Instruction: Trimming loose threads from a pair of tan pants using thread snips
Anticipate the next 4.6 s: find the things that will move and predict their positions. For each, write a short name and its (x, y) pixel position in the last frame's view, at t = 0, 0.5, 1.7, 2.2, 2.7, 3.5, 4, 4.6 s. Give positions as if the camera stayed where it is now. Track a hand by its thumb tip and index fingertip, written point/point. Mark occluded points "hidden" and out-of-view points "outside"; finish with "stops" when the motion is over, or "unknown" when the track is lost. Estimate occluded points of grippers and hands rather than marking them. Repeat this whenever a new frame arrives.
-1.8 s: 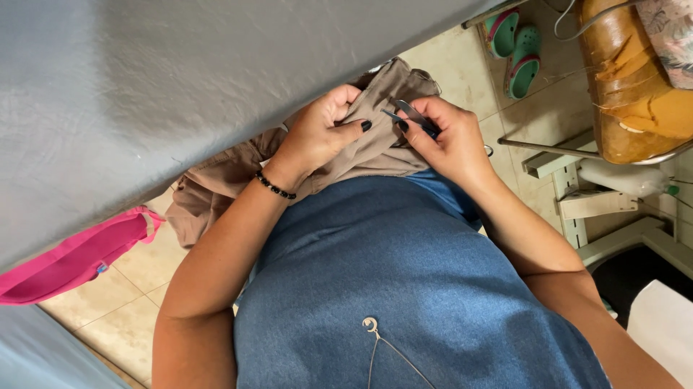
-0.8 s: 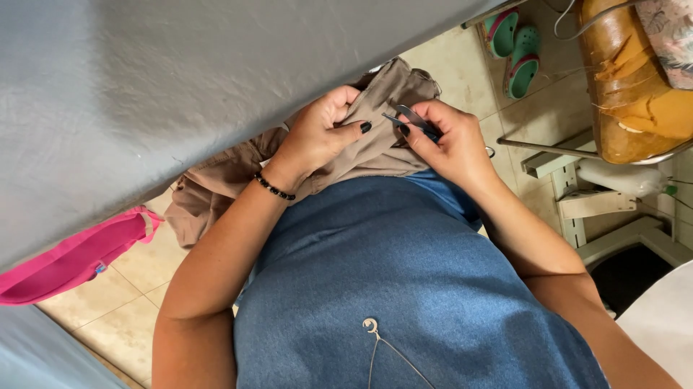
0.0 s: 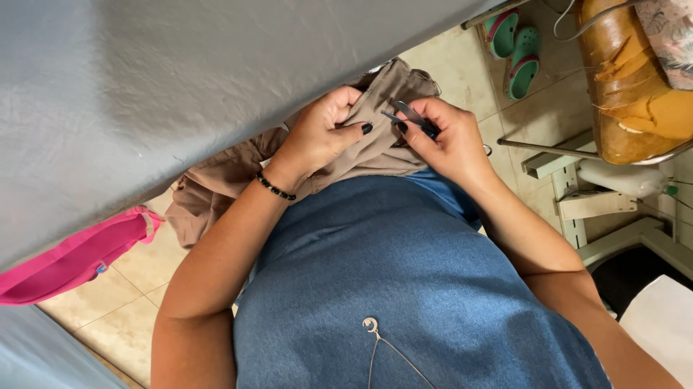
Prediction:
tan pants: (344, 160) (342, 165) (317, 174) (325, 153) (312, 171) (302, 183) stops
metal thread snips: (419, 121) (422, 105) (525, 122) (482, 37) (370, 133) (363, 146) stops
left hand: (374, 125)/(376, 104) (379, 139)/(377, 112) (295, 262)/(295, 242) (328, 172)/(299, 168) (329, 146)/(328, 133) (335, 145)/(328, 118) (332, 149)/(335, 129) (329, 150)/(326, 129)
right hand: (402, 127)/(404, 122) (408, 107)/(409, 98) (492, 148)/(487, 134) (456, 50)/(459, 37) (359, 137)/(355, 133) (349, 150)/(351, 149) stops

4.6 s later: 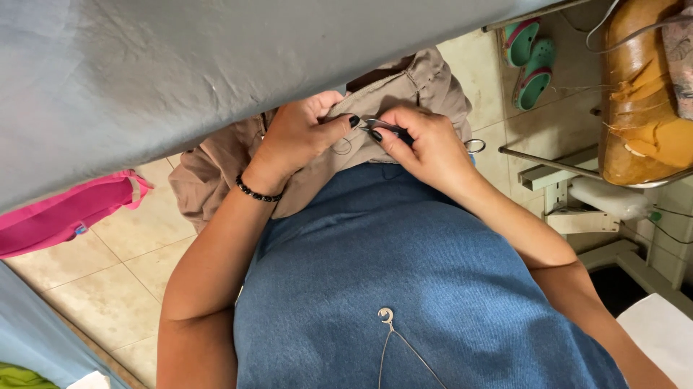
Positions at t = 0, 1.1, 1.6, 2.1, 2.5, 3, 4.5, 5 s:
tan pants: (323, 160) (324, 166) (323, 167) (330, 145) (330, 145) (333, 145) (340, 143) (340, 141)
metal thread snips: (394, 130) (411, 104) (402, 135) (403, 136) (406, 132) (423, 109) (415, 116) (423, 109)
left hand: (358, 129)/(354, 107) (357, 134)/(363, 112) (352, 134)/(360, 101) (361, 169)/(366, 104) (343, 167)/(352, 102) (340, 164)/(351, 104) (353, 160)/(332, 150) (350, 155)/(324, 152)
right hand: (377, 132)/(380, 133) (402, 102)/(400, 110) (374, 132)/(376, 126) (373, 135)/(376, 127) (383, 130)/(387, 124) (405, 113)/(407, 111) (408, 119)/(410, 103) (416, 108)/(416, 100)

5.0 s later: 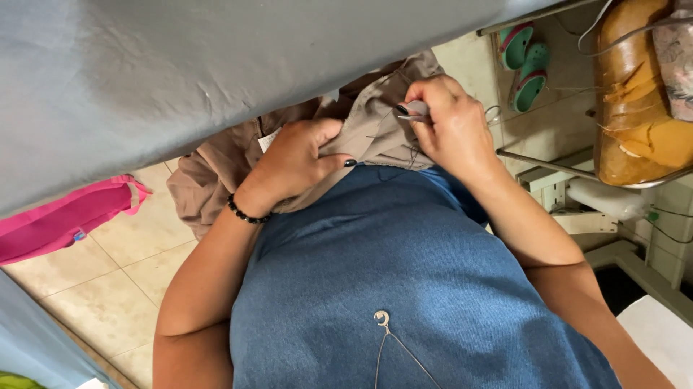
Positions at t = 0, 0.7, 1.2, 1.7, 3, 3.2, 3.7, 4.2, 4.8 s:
metal thread snips: (419, 112) (431, 75) (433, 78) (417, 113) (523, 127) (493, 81) (497, 43) (386, 115) (388, 118)
left hand: (348, 158)/(322, 156) (328, 147)/(308, 150) (332, 159)/(299, 154) (336, 159)/(332, 144) (257, 231)/(249, 224) (258, 194)/(246, 168) (369, 97)/(368, 86) (359, 92)/(347, 86) (355, 115)/(332, 105)
right hand: (412, 112)/(412, 103) (404, 78)/(399, 80) (397, 96)/(392, 65) (386, 130)/(390, 119) (486, 151)/(495, 133) (463, 91)/(464, 78) (451, 62)/(506, 5) (375, 122)/(379, 118) (374, 122)/(380, 119)

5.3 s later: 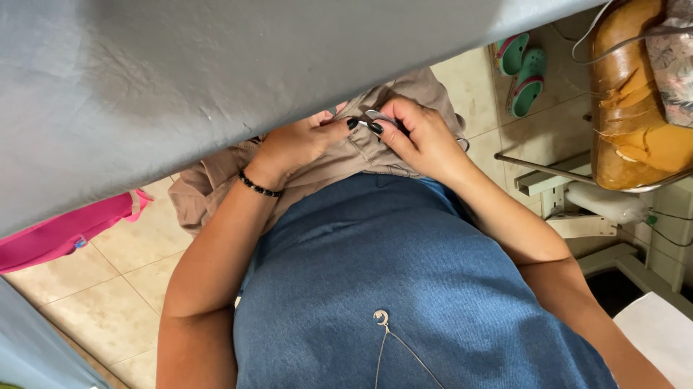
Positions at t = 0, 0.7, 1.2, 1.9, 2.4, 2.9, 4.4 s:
tan pants: (328, 160) (329, 160) (331, 164) (336, 163) (339, 163) (353, 145) (334, 168)
metal thread snips: (390, 123) (387, 127) (391, 123) (433, 99) (451, 85) (534, 90) (392, 142)
left hand: (354, 127)/(339, 116) (353, 132)/(344, 129) (356, 125)/(348, 105) (361, 122)/(377, 123) (351, 135)/(372, 121) (366, 158)/(374, 128) (357, 137)/(353, 117)
right hand: (377, 126)/(383, 127) (373, 133)/(381, 131) (379, 123)/(385, 134) (431, 94)/(426, 101) (424, 83)/(431, 56) (498, 110)/(506, 91) (378, 146)/(381, 140)

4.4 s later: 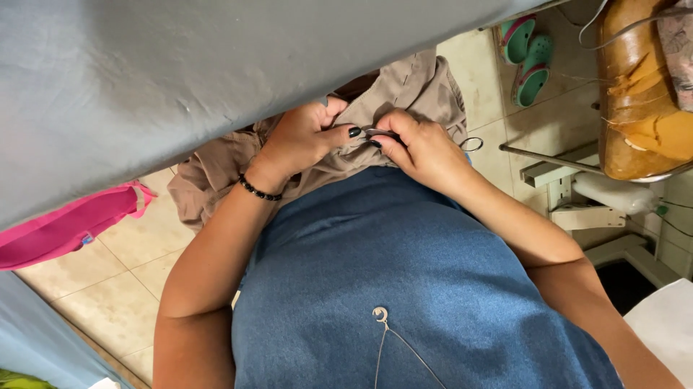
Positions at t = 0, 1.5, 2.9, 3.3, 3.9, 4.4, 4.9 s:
metal thread snips: (388, 134) (456, 86) (407, 128) (407, 126) (405, 113) (509, 52) (416, 114)
left hand: (353, 130)/(349, 110) (364, 126)/(369, 119) (376, 124)/(376, 109) (376, 126)/(377, 115) (384, 130)/(379, 119) (366, 131)/(371, 126) (402, 93)/(394, 63)
right hand: (374, 139)/(377, 132) (469, 77)/(459, 82) (393, 131)/(396, 128) (393, 129)/(396, 129) (404, 114)/(404, 120) (514, 46)/(510, 45) (406, 117)/(407, 118)

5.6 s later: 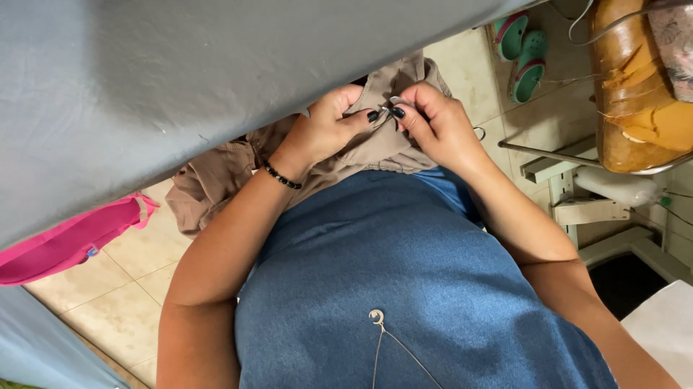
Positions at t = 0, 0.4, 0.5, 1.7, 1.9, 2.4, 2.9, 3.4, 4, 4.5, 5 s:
tan pants: (332, 162) (336, 165) (337, 162) (337, 151) (339, 154) (347, 161) (344, 169) (344, 168) (351, 173) (351, 158) (340, 142)
metal thread snips: (402, 108) (517, 32) (525, 29) (414, 95) (413, 86) (553, 72) (436, 101) (460, 85) (482, 99) (536, 111) (467, 44)
left hand: (389, 112)/(387, 110) (361, 120)/(376, 115) (356, 117)/(365, 126) (378, 97)/(370, 64) (383, 102)/(373, 64) (381, 112)/(400, 94) (389, 134)/(387, 78) (386, 132)/(389, 79) (372, 139)/(403, 95) (351, 174)/(358, 139) (345, 163)/(334, 109)
right hand: (397, 109)/(398, 114) (515, 27)/(511, 38) (531, 20)/(529, 33) (403, 94)/(405, 98) (412, 85)/(410, 93) (567, 24)/(559, 42) (409, 100)/(410, 89) (429, 79)/(433, 71) (448, 97)/(443, 62) (493, 118)/(493, 106) (433, 50)/(441, 39)

